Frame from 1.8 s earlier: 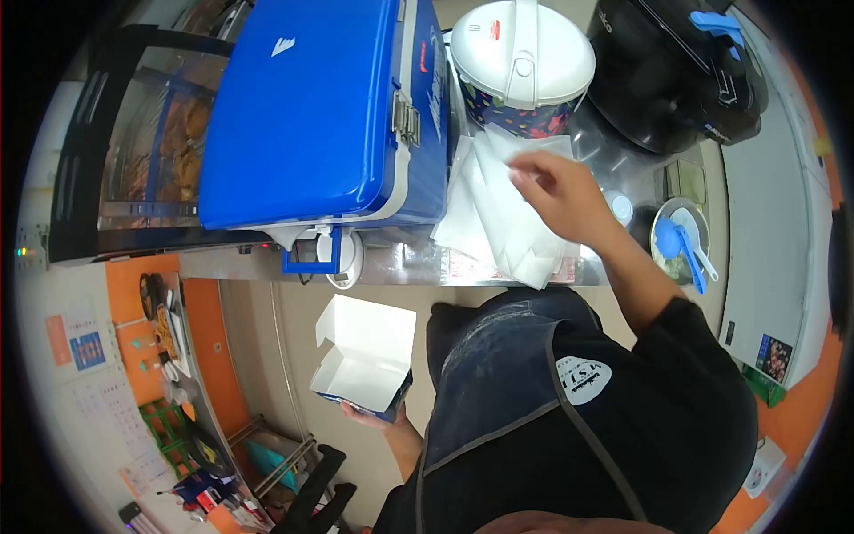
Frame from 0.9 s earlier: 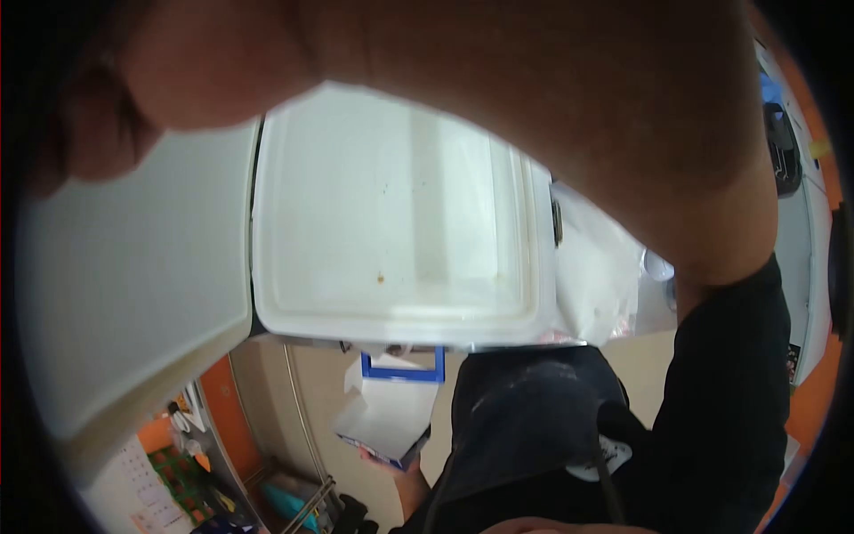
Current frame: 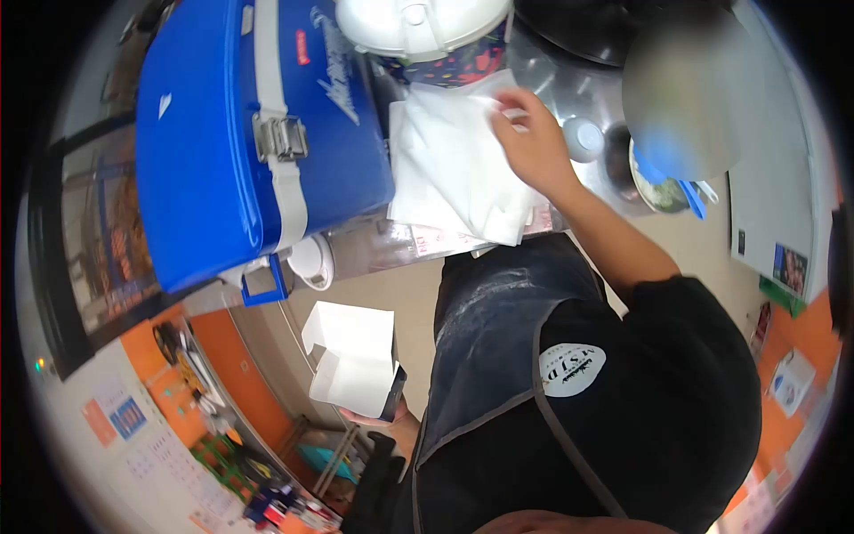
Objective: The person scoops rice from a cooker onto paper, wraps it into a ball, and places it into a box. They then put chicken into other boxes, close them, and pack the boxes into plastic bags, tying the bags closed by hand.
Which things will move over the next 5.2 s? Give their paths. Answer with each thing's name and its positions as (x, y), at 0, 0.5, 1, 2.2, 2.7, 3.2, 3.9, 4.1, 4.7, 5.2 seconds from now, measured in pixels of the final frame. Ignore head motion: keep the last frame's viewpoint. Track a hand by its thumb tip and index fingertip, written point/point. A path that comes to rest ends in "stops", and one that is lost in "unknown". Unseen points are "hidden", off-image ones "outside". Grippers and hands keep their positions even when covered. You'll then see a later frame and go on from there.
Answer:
blue and white takeaway box: (354, 360) (340, 364) (310, 401) (229, 430) stops
white wrapping paper sheet: (460, 163) (460, 163) (460, 163) (460, 163) (460, 163) (460, 163) (484, 166) (484, 160) (471, 166) (484, 167)
left hand: (345, 403)/(337, 374) (354, 400)/(345, 369) (357, 407)/(354, 410) (371, 432)/(378, 429) (358, 420)/(358, 417) (357, 328)/(350, 316) (514, 199)/(479, 157) (497, 191)/(476, 159) (429, 212)/(430, 202) (501, 244)/(499, 230)
right hand: (493, 110)/(497, 91) (384, 382)/(359, 364) (323, 381)/(323, 377) (261, 402)/(256, 408) (369, 339)/(368, 329) (546, 230)/(562, 220) (536, 200)/(539, 187) (530, 194)/(542, 181) (459, 213)/(452, 178) (559, 168)/(561, 155)

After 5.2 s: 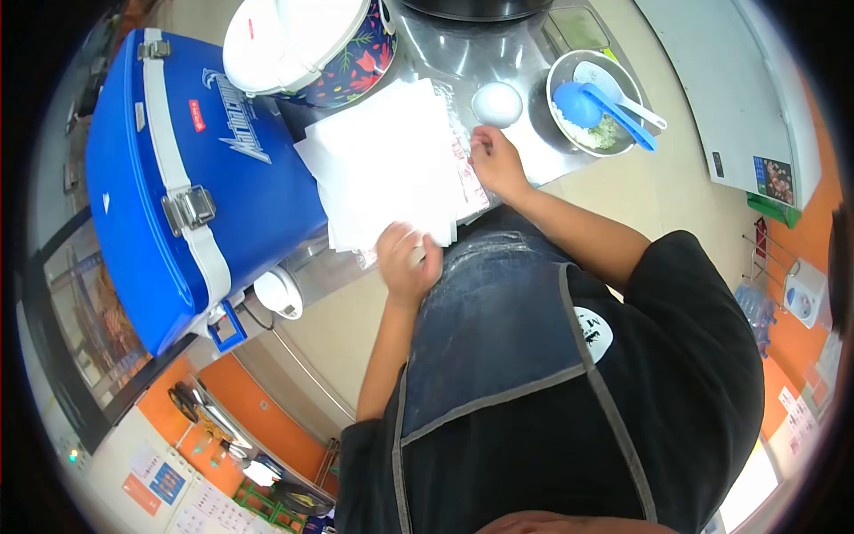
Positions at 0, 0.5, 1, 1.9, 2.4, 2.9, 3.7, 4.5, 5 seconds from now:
white wrapping paper sheet: (384, 167) (385, 164) (391, 160) (388, 153) (408, 146) (408, 146) (408, 146) (408, 146) (452, 57)
white rice paddle: hidden hidden (467, 56) (457, 39) stops
left hand: (425, 235)/(412, 223) (397, 207)/(369, 188) (400, 206)/(370, 186) (374, 212)/(343, 204) (402, 190)/(375, 164) unknown
right hand: (473, 141)/(475, 127) (452, 121)/(440, 116) (523, 45)/(523, 44) (420, 166)/(404, 135) unknown

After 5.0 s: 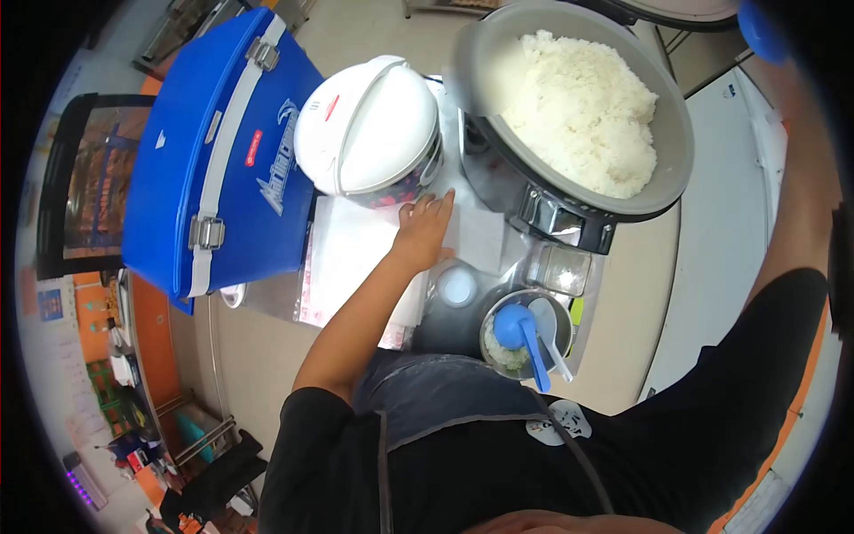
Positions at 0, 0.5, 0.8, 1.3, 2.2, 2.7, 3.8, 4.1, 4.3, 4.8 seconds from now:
white wrapping paper sheet: (460, 227) (470, 231) (428, 244) (383, 264) (391, 267) stops
black rice cooker lid: (681, 8) outside outside outside outside hidden hidden hidden hidden hidden
blue plastic rice scoop: hidden (734, 29) (712, 26) (709, 40) (601, 141) (555, 93) (535, 108) (535, 107) (535, 111) (527, 105)
left hand: (447, 245)/(453, 197) (448, 233)/(457, 201) (386, 278)/(398, 276) (323, 278)/(329, 278) (478, 158)/(459, 116) (504, 111)/(462, 80) (507, 114)/(469, 80) stops

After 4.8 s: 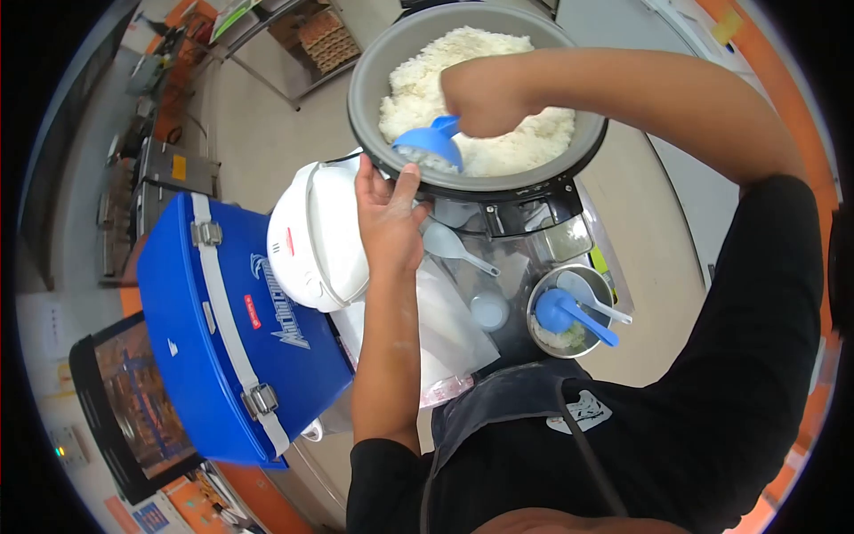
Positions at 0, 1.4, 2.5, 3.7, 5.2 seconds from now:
white wrapping paper sheet: (430, 327) (417, 341) (407, 335) stops
blue plastic rice scoop: (430, 143) (541, 190) (402, 347) (455, 292) (668, 58)
round portion of white rice: (427, 159) (485, 166) hidden (403, 345) (403, 345)
left hand: (413, 165)/(373, 152) (396, 386)/(387, 381) (398, 375)/(365, 342) (402, 377)/(365, 350) (403, 390)/(374, 374)
right hand: (483, 124)/(492, 130) (567, 198)/(555, 205) (422, 362)/(431, 357) (457, 341)/(479, 322) (631, 12)/outside

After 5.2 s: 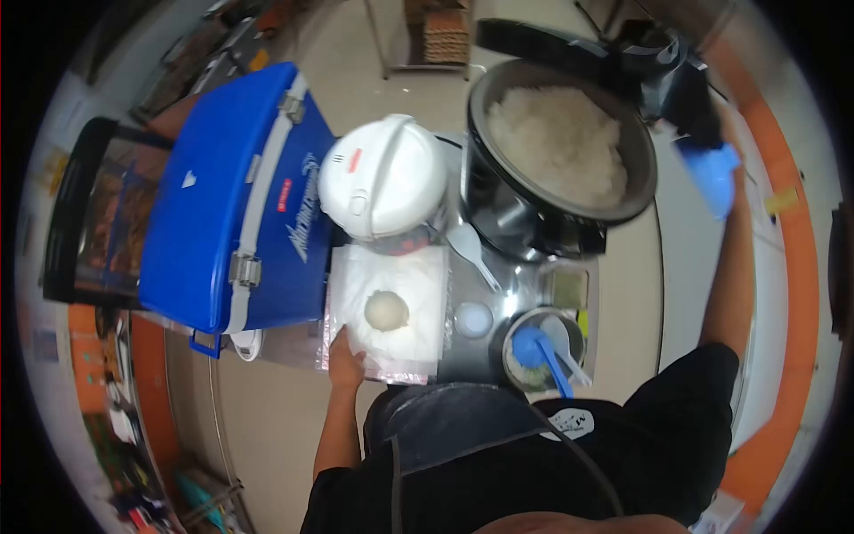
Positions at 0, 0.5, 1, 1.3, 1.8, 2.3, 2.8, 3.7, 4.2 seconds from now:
white wrapping paper sheet: (390, 304) (390, 304) (390, 304) (389, 308) (394, 315) (392, 308) (391, 312) (397, 303) (385, 322)
black rice cooker lid: (587, 60) (566, 142) stops
blue plastic rice scoop: (711, 174) (693, 169) hidden hidden hidden hidden hidden hidden hidden
left hand: (361, 351)/(344, 323) (362, 351)/(348, 324) (371, 370)/(360, 339) (352, 362)/(356, 350) (339, 362)/(345, 362) (339, 320)/(336, 312) (375, 350)/(381, 331) (389, 297)/(391, 284) (373, 332)/(377, 328)
right hand: (702, 134)/(703, 97) (692, 179)/(689, 168) (631, 135)/(650, 98) (416, 373)/(414, 351) (411, 383)/(404, 375) (415, 326)/(423, 324) (413, 329)/(417, 320) (371, 358)/(372, 331) (391, 351)/(382, 337)

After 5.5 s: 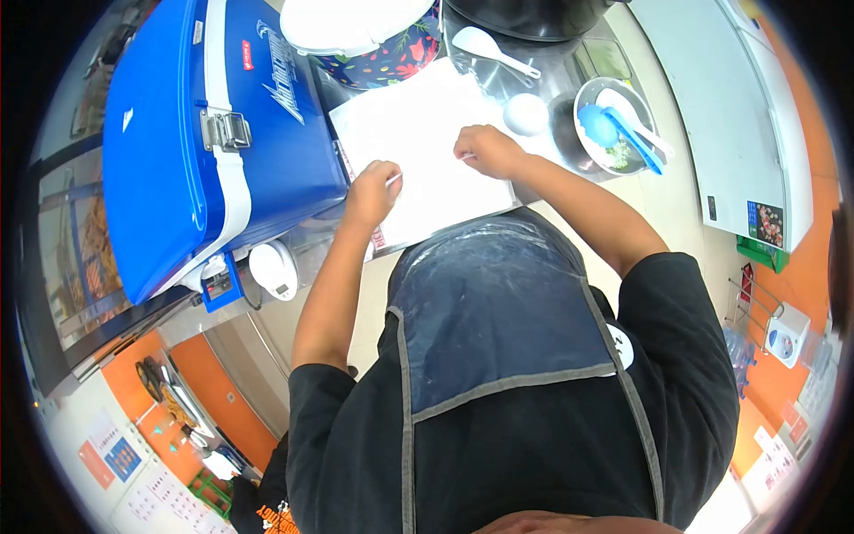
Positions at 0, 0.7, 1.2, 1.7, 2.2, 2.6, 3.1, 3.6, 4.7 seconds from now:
white wrapping paper sheet: (430, 163) (432, 172) (433, 185) (435, 185) (434, 190) (401, 277) (365, 385) (337, 414) (275, 448)
round portion of white rice: hidden hidden hidden hidden hidden (401, 277) (365, 385) (337, 414) (275, 448)
left hand: (399, 180)/(396, 166) (403, 189)/(401, 183) (400, 195)/(401, 194) (399, 191)/(405, 189) (405, 216)/(400, 196) (368, 279)/(385, 259) (347, 391)/(358, 375) (326, 420)/(330, 407) (271, 456)/(272, 448)
right hand: (468, 159)/(463, 154) (468, 167)/(461, 150) (464, 173)/(460, 165) (470, 168)/(464, 172) (474, 172)/(462, 173) (408, 253)/(391, 258) (364, 392)/(355, 385) (328, 412)/(331, 402) (268, 446)/(268, 443)

